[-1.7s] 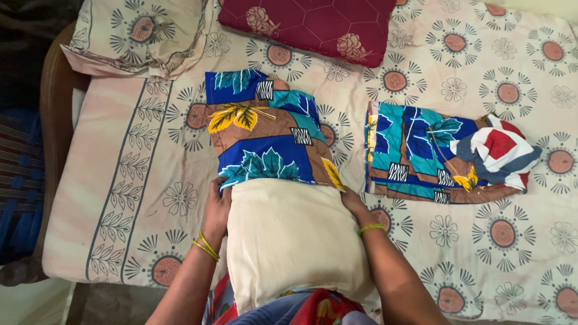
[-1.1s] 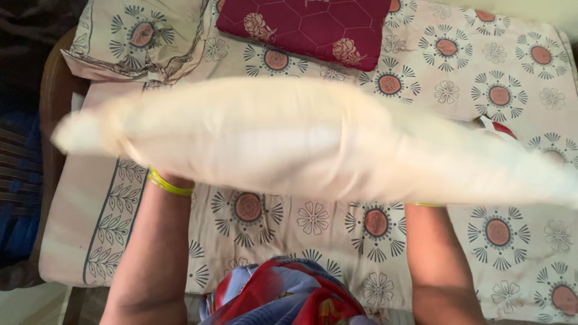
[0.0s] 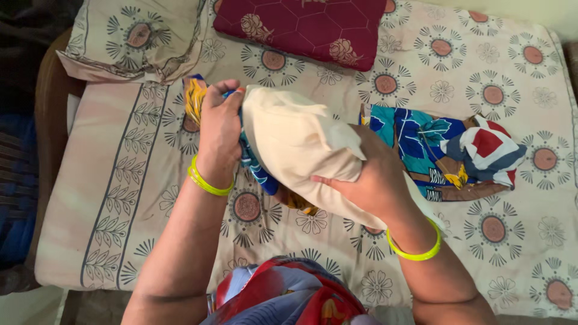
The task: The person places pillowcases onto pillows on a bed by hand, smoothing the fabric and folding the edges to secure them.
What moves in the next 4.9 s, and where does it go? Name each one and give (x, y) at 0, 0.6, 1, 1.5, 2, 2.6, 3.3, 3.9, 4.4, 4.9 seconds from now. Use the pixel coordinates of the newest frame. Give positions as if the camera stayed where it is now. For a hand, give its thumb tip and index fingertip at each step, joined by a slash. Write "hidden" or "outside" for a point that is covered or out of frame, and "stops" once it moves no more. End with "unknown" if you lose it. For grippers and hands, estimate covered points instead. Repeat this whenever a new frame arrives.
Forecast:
cream pillow: (303, 144) (319, 163) (307, 200) (310, 202) (318, 201) (322, 205) (317, 200) (312, 201) (307, 212) (304, 221)
leaf-print pillowcase: (256, 170) (192, 82) (218, 130) (221, 132) (227, 135) (232, 144) (227, 147) (222, 141) (225, 137) (229, 133)
left hand: (240, 88)/(237, 81) (303, 128)/(291, 83) (244, 216)/(228, 198) (248, 217)/(245, 211) (272, 229)/(270, 230) (270, 247)/(266, 240) (292, 187)/(277, 166) (307, 148)/(300, 148) (323, 138)/(321, 145) (334, 144)/(327, 138)
right hand: (310, 179)/(336, 131) (342, 159)/(347, 140) (340, 185)/(337, 179) (305, 238)/(307, 229) (305, 226)/(293, 229) (317, 221)/(312, 221) (335, 188)/(333, 183) (330, 188)/(333, 174) (315, 185)/(318, 168) (308, 174)/(310, 152)

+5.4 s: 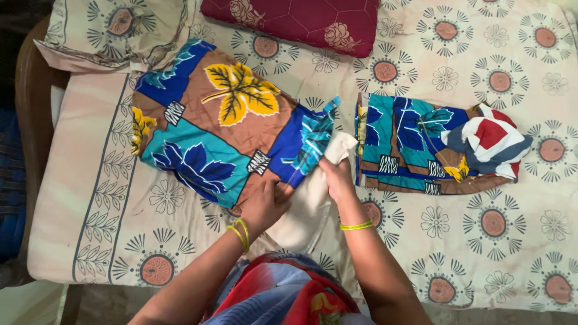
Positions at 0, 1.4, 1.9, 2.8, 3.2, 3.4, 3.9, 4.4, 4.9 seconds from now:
cream pillow: (309, 203) (326, 178) (330, 165) (247, 121) (196, 94) (196, 100) (202, 97) (243, 112) (276, 224)
leaf-print pillowcase: (226, 126) (234, 132) (220, 138) (169, 110) (160, 188) (203, 209) (263, 216) (345, 149) (297, 127)
left hand: (289, 202)/(274, 183) (279, 210)/(278, 207) (293, 213)/(288, 206) (225, 137)/(204, 117) (162, 69)/(165, 61) (123, 32)/(127, 53) (70, 1)/(120, 5) (173, 118)/(193, 98) (270, 311)/(284, 286)
right hand: (319, 155)/(323, 143) (297, 211)/(292, 209) (308, 206)/(310, 192) (226, 202)/(231, 157) (256, 164)/(255, 151) (275, 131)/(261, 124) (325, 68)/(325, 84) (329, 15)/(330, 46) (299, 161)/(319, 170)

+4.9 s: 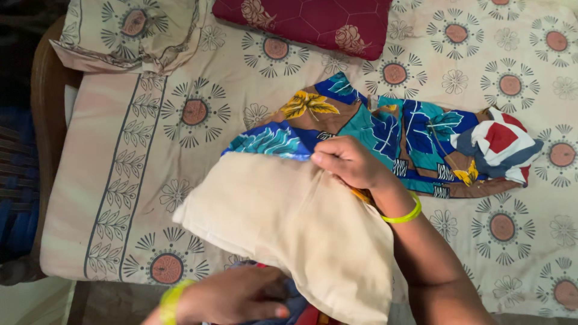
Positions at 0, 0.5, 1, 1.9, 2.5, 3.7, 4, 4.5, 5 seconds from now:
cream pillow: (289, 221) (287, 242) (287, 234) (333, 157) (320, 59) (279, 253) (252, 251) (251, 231) (260, 242)
leaf-print pillowcase: (312, 125) (319, 138) (321, 140) (324, 224) (296, 150) (276, 159) (280, 163) (271, 159) (273, 157)
left hand: (285, 306)/(297, 283) (262, 165)/(262, 148) (245, 161)/(245, 145) (217, 91)/(226, 90) outside (192, 236)/(205, 239) (196, 223)/(218, 225) (197, 231)/(219, 226) (208, 240)/(189, 253)
right hand: (313, 158)/(332, 168) (301, 196)/(315, 198) (347, 206)/(359, 192) (463, 156)/(468, 142) (513, 44)/(506, 20) (339, 243)/(338, 217) (265, 282)/(246, 238) (267, 235)/(247, 207) (258, 220)/(250, 196)

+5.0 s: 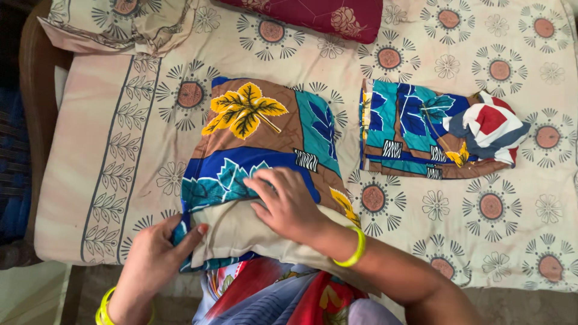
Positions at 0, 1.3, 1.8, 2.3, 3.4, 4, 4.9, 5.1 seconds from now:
cream pillow: (257, 230) (283, 234) (284, 242) (282, 240) (304, 142) (251, 168) (248, 178) (247, 180)
leaf-print pillowcase: (269, 144) (264, 143) (268, 149) (270, 151) (285, 195) (248, 125) (256, 130) (253, 129)
left hand: (203, 229)/(184, 243) (232, 209)/(225, 200) (198, 223)/(196, 217) (185, 226)/(182, 217) (132, 136)/(106, 115) (341, 173)/(352, 116) (336, 168)/(357, 130) (337, 166)/(353, 121)
right hand: (255, 208)/(247, 183) (343, 199)/(342, 189) (363, 221)/(368, 203) (367, 221)/(362, 206) (419, 147)/(420, 126) (394, 131)/(393, 108) (421, 154)/(433, 141) (413, 170)/(425, 168)

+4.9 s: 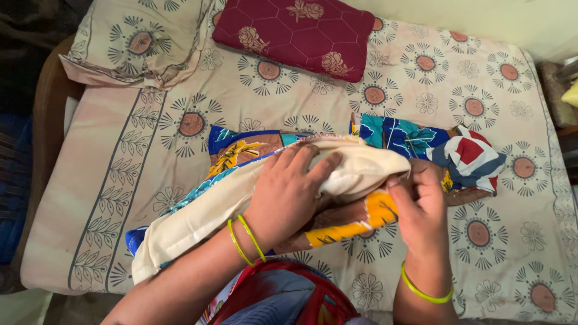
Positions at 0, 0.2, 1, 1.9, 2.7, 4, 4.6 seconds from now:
leaf-print pillowcase: (253, 155) (250, 154) (251, 157) (255, 156) (278, 171) (276, 200) (278, 200)
left hand: (321, 189)/(337, 155) (322, 187)/(333, 148) (337, 194)/(345, 154) (333, 228)/(356, 178) (303, 212)/(308, 206) (262, 256)/(254, 240) (250, 217)/(248, 223)
right hand: (394, 178)/(402, 167) (386, 189)/(395, 187) (349, 223)/(345, 212) (364, 210)/(371, 200) (351, 177)/(357, 169) (296, 220)/(300, 211) (312, 199)/(312, 181)

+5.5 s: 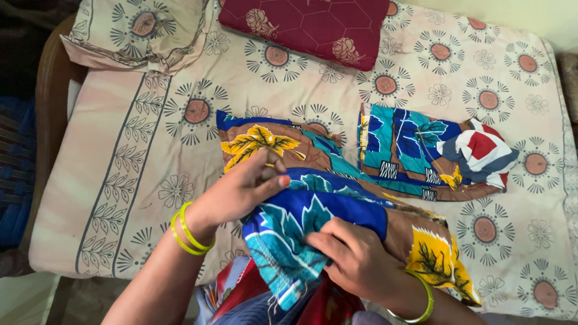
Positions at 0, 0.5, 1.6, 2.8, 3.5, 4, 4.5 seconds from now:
leaf-print pillowcase: (316, 194) (316, 199) (316, 178) (276, 154) (276, 162) (209, 178) (88, 176)
left hand: (283, 188)/(284, 173) (271, 215)/(271, 181) (240, 169)/(234, 148) (229, 185)/(218, 179) (228, 214)/(226, 213) (138, 232)/(126, 222) outside
right hand: (328, 260)/(312, 238) (316, 299)/(299, 274) (381, 184)/(387, 173) (328, 184)/(331, 182) (317, 209)/(318, 202) (268, 207)/(272, 179) (175, 205)/(173, 188)

